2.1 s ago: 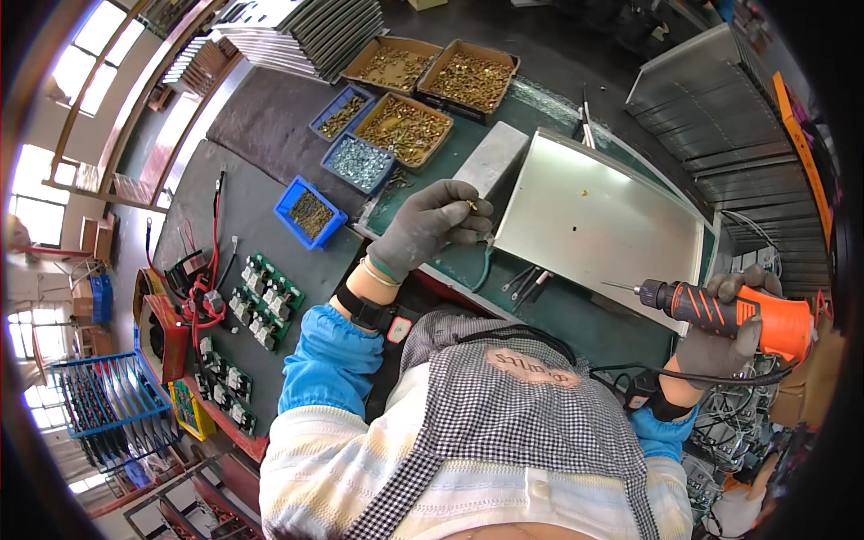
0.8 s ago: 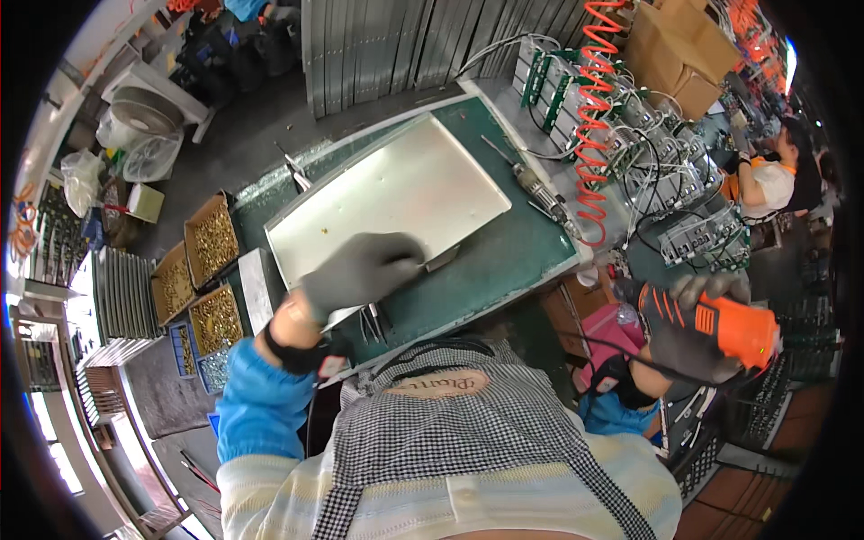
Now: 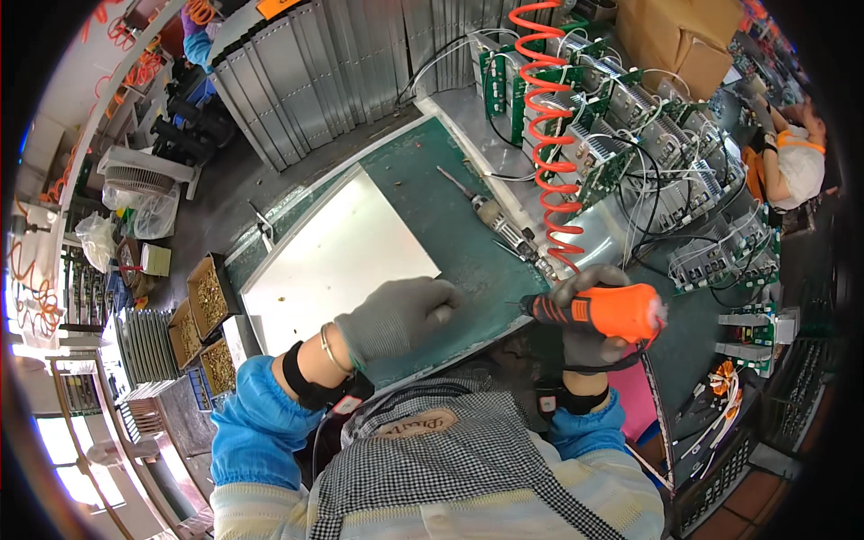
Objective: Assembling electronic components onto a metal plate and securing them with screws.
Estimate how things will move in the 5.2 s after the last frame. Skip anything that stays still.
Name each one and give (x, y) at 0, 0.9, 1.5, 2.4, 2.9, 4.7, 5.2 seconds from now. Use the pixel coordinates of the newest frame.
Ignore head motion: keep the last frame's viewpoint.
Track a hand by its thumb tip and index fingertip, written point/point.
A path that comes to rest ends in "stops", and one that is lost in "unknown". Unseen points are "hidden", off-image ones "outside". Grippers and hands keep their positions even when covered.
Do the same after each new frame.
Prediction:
orange electric screwdriver: (597, 310) (595, 276) (600, 265) (626, 204) (651, 286) (220, 399) (220, 413)
left hand: (448, 314)/(455, 302) (439, 343)/(445, 332) (432, 324)/(429, 308) (258, 412)/(266, 408) (199, 353)/(195, 345) (250, 344)/(281, 352) (259, 336)/(287, 345)
right hand: (624, 362)/(604, 271) (629, 306)/(599, 239) (649, 289)/(616, 219) (624, 223)/(580, 161) (655, 269)/(611, 135) (210, 425)/(196, 343) (214, 420)/(214, 369)

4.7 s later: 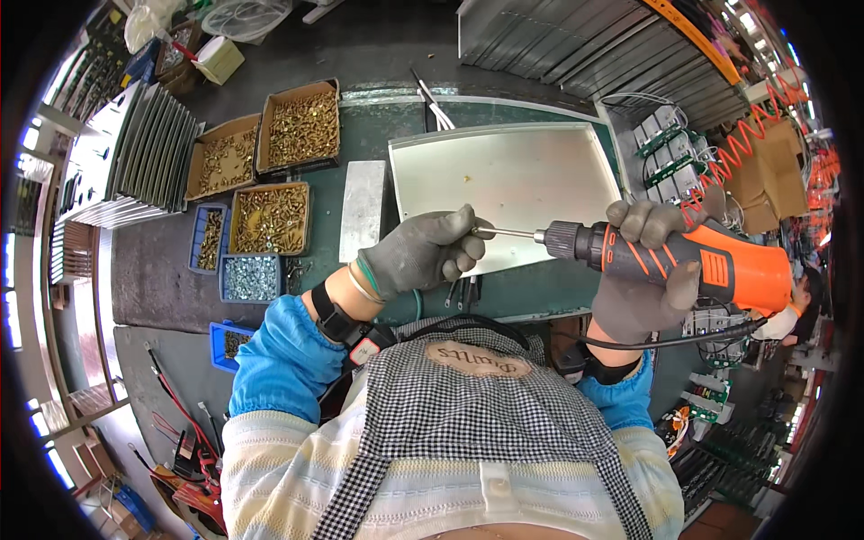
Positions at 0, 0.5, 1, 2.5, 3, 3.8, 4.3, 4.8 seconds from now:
orange electric screwdriver: (675, 259) (669, 274) (608, 213) (549, 136) (563, 139) (518, 119) (526, 116) (545, 110)
metal plate with copper coil: (505, 189) (505, 189) (505, 189) (505, 189) (505, 189) (505, 189) (477, 183) (475, 180)
left hand: (464, 206)/(486, 235) (466, 202)/(493, 231) (399, 230)/(415, 231) (234, 269)/(227, 266) (265, 275)/(260, 272) (417, 323)/(422, 313) (465, 230)/(453, 223) (462, 219)/(443, 212)
right hand: (705, 281)/(689, 197) (668, 280)/(649, 224) (564, 200)/(606, 153) (511, 169)/(521, 101) (514, 167)/(532, 102) (477, 163)/(474, 97) (491, 152)/(483, 89) (512, 132)/(513, 81)

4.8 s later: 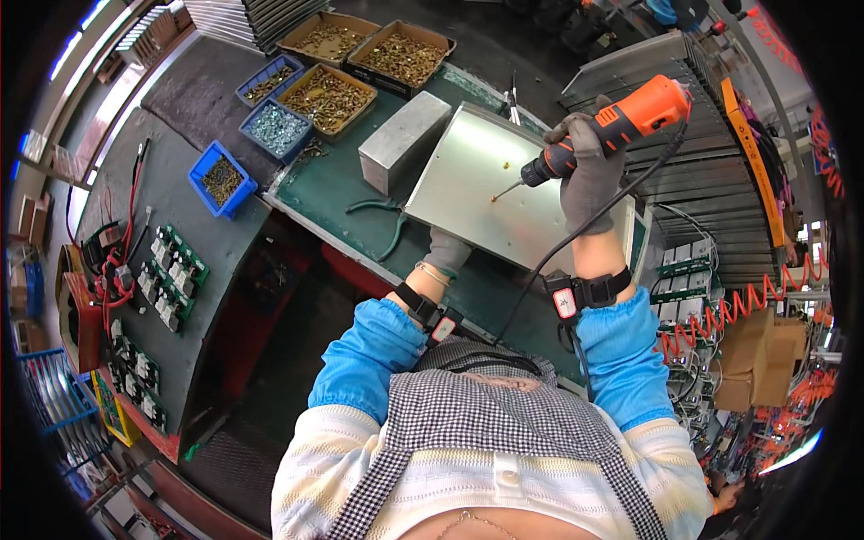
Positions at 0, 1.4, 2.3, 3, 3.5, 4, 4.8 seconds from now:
orange electric screwdriver: (607, 131) (599, 135) (561, 92) (562, 79) (650, 104) (614, 102) (591, 48)
metal plate with copper coil: (510, 189) (514, 191) (514, 193) (520, 209) stops
green-handled pliers: (385, 220) (385, 220) (385, 220) (385, 220) (385, 220) (385, 220) (389, 238)
left hand: (478, 215)/(466, 201) (491, 217)/(483, 202) (488, 228)/(488, 207) (487, 237)/(490, 219) (448, 250)/(457, 228) (417, 212)/(423, 214) (401, 226)/(406, 215)
right hand: (572, 124)/(594, 100) (579, 128)/(604, 103) (539, 110)/(549, 84) (527, 125)/(550, 85) (619, 108)/(643, 80) (574, 111)/(600, 95) (561, 73)/(572, 61)

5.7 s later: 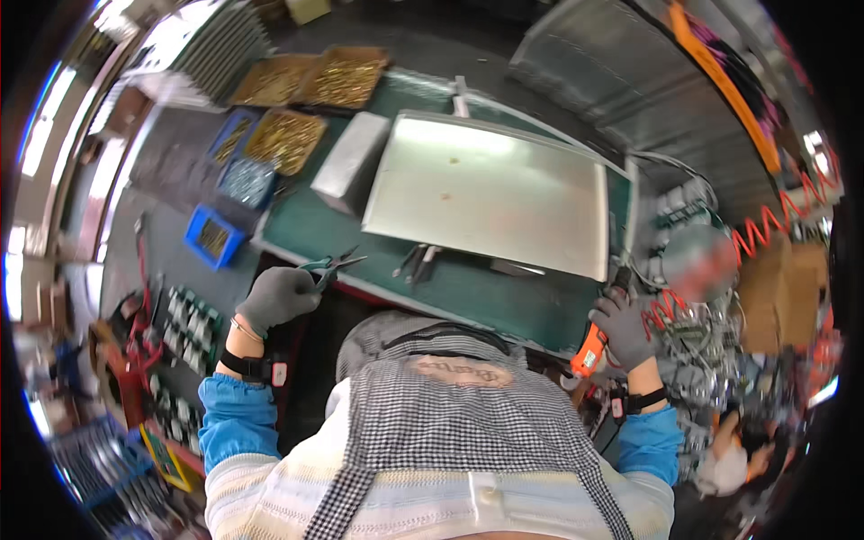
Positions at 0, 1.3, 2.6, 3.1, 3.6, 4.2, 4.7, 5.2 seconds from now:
orange electric screwdriver: (598, 337) (583, 291) stops
metal plate with copper coil: (489, 196) (500, 192) (459, 189) (457, 195) (448, 198) (438, 186) (426, 167) (462, 181)
left hand: (319, 298)/(313, 294) (218, 165)/(212, 154) (363, 152)/(373, 139) (364, 156)/(363, 129) (363, 152)/(370, 142) (330, 137)/(327, 115) (365, 129)/(352, 106) (478, 171)/(465, 138)
right hand: (605, 325)/(597, 314) (472, 237)/(470, 214) (482, 266)/(470, 258) (467, 262)/(456, 245) (439, 271)/(438, 254) (508, 342)/(516, 324) (646, 440)/(653, 436) (625, 508)/(631, 499)

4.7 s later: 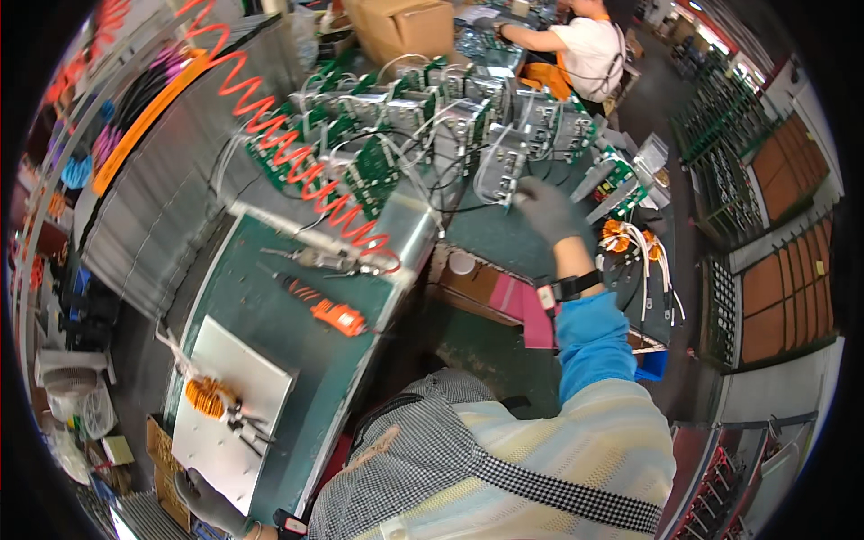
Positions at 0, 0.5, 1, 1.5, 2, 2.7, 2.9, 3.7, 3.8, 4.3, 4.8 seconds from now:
metal plate with copper coil: (229, 412) (227, 403) (233, 392) (217, 438) stops
green circuit board with heat sinks: (614, 186) (607, 188) (617, 167) (649, 166) (604, 73) (161, 436) (180, 466) (208, 459) stops
left hand: (188, 472)/(177, 473) (193, 430)/(178, 428) (196, 398)/(177, 395) (190, 383)/(171, 373) (282, 335)/(261, 306) (216, 507)/(165, 491) (217, 495)/(176, 472) (238, 486)/(224, 476) (236, 485)/(224, 477) (238, 484)/(222, 474) (243, 486)/(214, 468)
right hand: (519, 199)/(518, 184) (622, 197)/(611, 190) (649, 183)/(639, 169) (672, 205)/(671, 184) (646, 163)/(651, 128) (197, 419)/(174, 394) (208, 441)/(185, 431) (249, 443)/(229, 428) stops

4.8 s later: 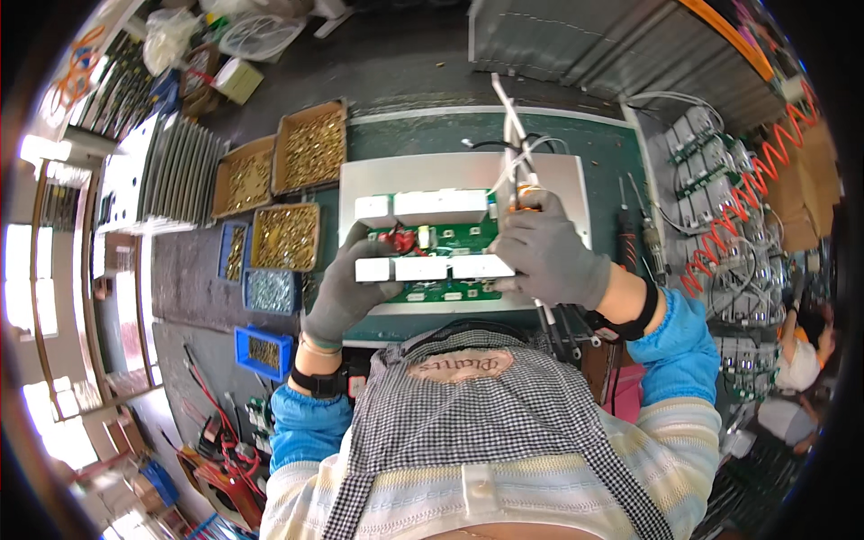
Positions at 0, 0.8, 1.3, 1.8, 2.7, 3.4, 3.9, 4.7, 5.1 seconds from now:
orange electric screwdriver: (626, 239) (626, 239) (626, 239) (626, 239) (626, 239) (626, 239) (638, 275) (714, 332) (711, 307)
left hand: (403, 295)/(394, 245) (386, 301)/(379, 288) (386, 300)/(379, 290) (385, 299)/(380, 288) (281, 351)/(265, 341) (255, 340)/(255, 337) (236, 343)/(233, 341) (454, 242)/(471, 265) (454, 230)/(471, 245)
right hand: (505, 289)/(503, 255) (511, 285)/(515, 239) (511, 285)/(513, 241) (513, 287)/(515, 242) (619, 227)/(618, 210) (638, 272)/(630, 251) (640, 258)/(641, 245) (739, 400)/(781, 229) (734, 351)/(759, 209)

